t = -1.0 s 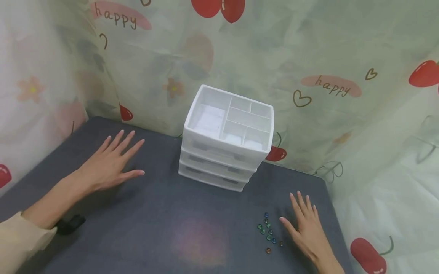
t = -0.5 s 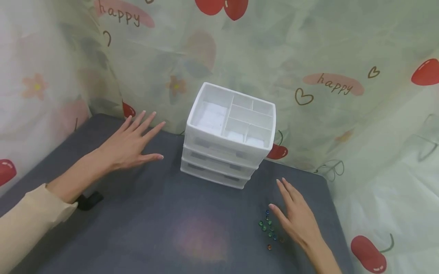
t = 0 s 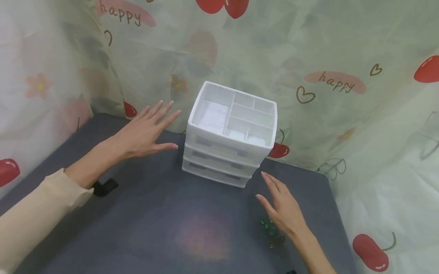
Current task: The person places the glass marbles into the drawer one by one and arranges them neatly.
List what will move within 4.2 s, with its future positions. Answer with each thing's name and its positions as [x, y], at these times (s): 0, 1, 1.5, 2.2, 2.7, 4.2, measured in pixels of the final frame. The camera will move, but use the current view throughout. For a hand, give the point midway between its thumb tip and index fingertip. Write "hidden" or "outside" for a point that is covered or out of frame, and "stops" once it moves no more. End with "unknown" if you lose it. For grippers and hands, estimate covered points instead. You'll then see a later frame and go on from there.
left hand: [180, 130] [197, 118] [199, 115] [202, 110] stops
right hand: [258, 184] [231, 178] [224, 171] [218, 163] [218, 162] [216, 179]

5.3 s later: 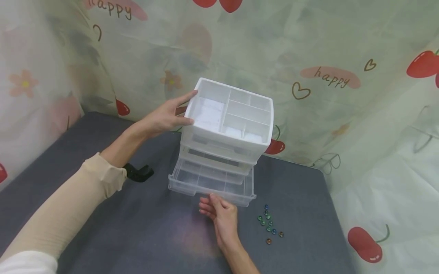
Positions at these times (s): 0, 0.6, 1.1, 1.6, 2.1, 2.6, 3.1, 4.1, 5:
right hand: [210, 192] [209, 194] [209, 195] [209, 194] [209, 195] [208, 197] [219, 209] [257, 215] [281, 220]

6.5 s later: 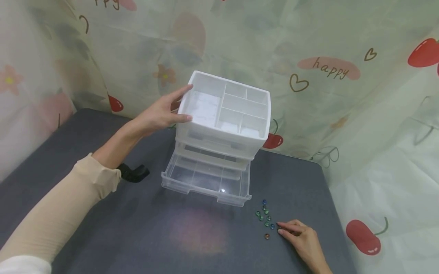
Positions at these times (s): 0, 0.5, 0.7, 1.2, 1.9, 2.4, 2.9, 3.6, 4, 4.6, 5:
amber glass marble: [279, 228] [282, 223] [282, 220] [275, 210] [265, 196] [253, 186] [240, 177] [215, 166] [208, 162] [192, 160] [191, 167]
right hand: [276, 223] [279, 218] [279, 216] [274, 207] [265, 195] [255, 186] [242, 176] [217, 167] [210, 163] [193, 160] [192, 166]

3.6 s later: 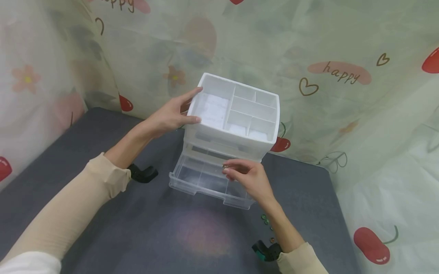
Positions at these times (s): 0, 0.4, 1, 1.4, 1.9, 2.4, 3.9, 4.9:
amber glass marble: [224, 167] [217, 163] [201, 161] [199, 168] [199, 171] [199, 170] hidden hidden
right hand: [225, 168] [218, 164] [201, 160] [200, 167] [200, 171] [200, 170] [231, 170] [269, 191]

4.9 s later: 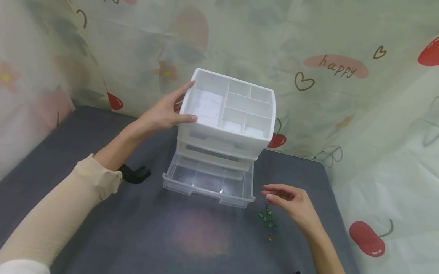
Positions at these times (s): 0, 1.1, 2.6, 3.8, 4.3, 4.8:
blue glass marble: [274, 228] [274, 228] [275, 223] [271, 202] [266, 189] [255, 172]
right hand: [265, 190] [280, 215] [272, 219] [271, 200] [264, 188] [254, 173]

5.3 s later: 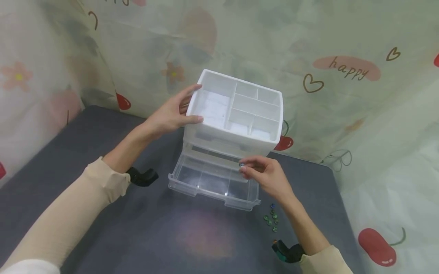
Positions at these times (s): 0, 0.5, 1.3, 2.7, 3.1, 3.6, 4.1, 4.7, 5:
blue glass marble: [241, 165] [224, 162] [212, 169] [220, 191] stops
right hand: [240, 167] [223, 163] [212, 168] [220, 163] [240, 170] [265, 182] [280, 201] [278, 227] [276, 234]

